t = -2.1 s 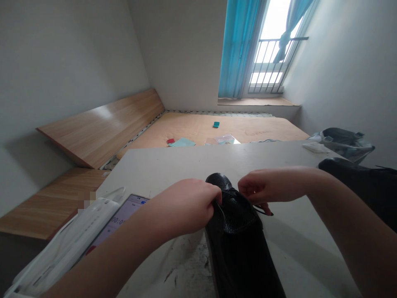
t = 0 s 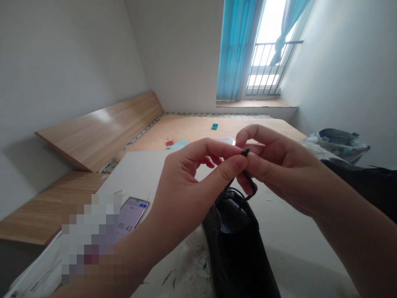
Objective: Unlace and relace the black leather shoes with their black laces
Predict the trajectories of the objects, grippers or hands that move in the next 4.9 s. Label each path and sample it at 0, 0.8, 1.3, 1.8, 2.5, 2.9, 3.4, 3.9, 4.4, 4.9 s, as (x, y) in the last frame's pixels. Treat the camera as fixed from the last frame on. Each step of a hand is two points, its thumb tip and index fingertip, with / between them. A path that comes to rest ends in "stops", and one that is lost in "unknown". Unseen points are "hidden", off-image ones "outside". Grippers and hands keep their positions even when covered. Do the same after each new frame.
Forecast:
black shoelace: (244, 175) (262, 165) (259, 178) (254, 203) (237, 184) (229, 199) stops

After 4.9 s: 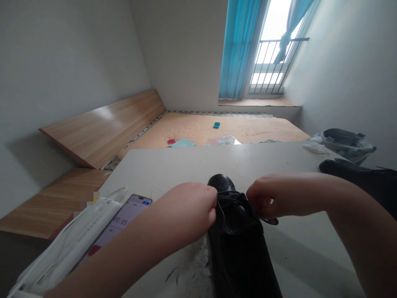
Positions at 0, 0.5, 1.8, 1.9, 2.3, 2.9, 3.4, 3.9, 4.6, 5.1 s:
black shoelace: (233, 199) (236, 198) (233, 199) (233, 199) (237, 199) (246, 207) (249, 202) (244, 182) (245, 184) (234, 234)
black leather shoe: (239, 236) (239, 236) (241, 236) (242, 237) (247, 237) (249, 238) (249, 239) (245, 239) (245, 239) (244, 260)
left hand: (211, 211)/(206, 222) (210, 214)/(220, 216) (220, 215)/(215, 227) (226, 214)/(218, 227) (229, 207)/(228, 212) (241, 204)/(239, 213) (246, 207)/(242, 213) (241, 176)/(245, 183) (242, 146)/(252, 150) (241, 195)/(248, 193)
right hand: (273, 212)/(273, 226) (269, 212)/(265, 218) (249, 215)/(247, 206) (252, 213)/(243, 205) (259, 210)/(244, 211) (257, 208)/(250, 201) (256, 205)/(250, 201) (244, 193)/(250, 202) (243, 190)/(252, 220) (241, 240)/(261, 272)

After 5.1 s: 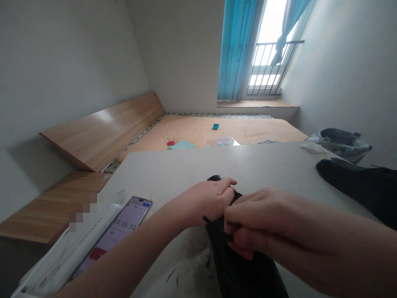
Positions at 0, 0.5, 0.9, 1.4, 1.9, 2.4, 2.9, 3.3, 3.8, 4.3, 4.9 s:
black shoelace: (227, 230) (244, 180) (243, 176) (236, 173) (226, 185) (228, 184) (234, 188) (228, 188) (229, 190) (232, 188) (233, 193)
black leather shoe: (239, 257) (241, 249) (243, 243) (241, 239) stops
right hand: (233, 236)/(251, 264) (242, 179)/(255, 212) (240, 137)/(243, 162) (243, 143)/(243, 156) (239, 197)/(232, 207) (234, 191)/(236, 190) (242, 198)/(244, 208) (231, 194)/(244, 203) (232, 191)/(240, 197) (236, 197)/(236, 196) (230, 193)/(237, 200)

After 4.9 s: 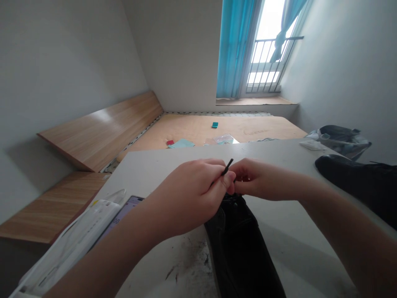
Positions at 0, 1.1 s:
left hand: (230, 174)/(227, 198) (217, 191)/(206, 195)
right hand: (227, 191)/(234, 197) (247, 185)/(241, 177)

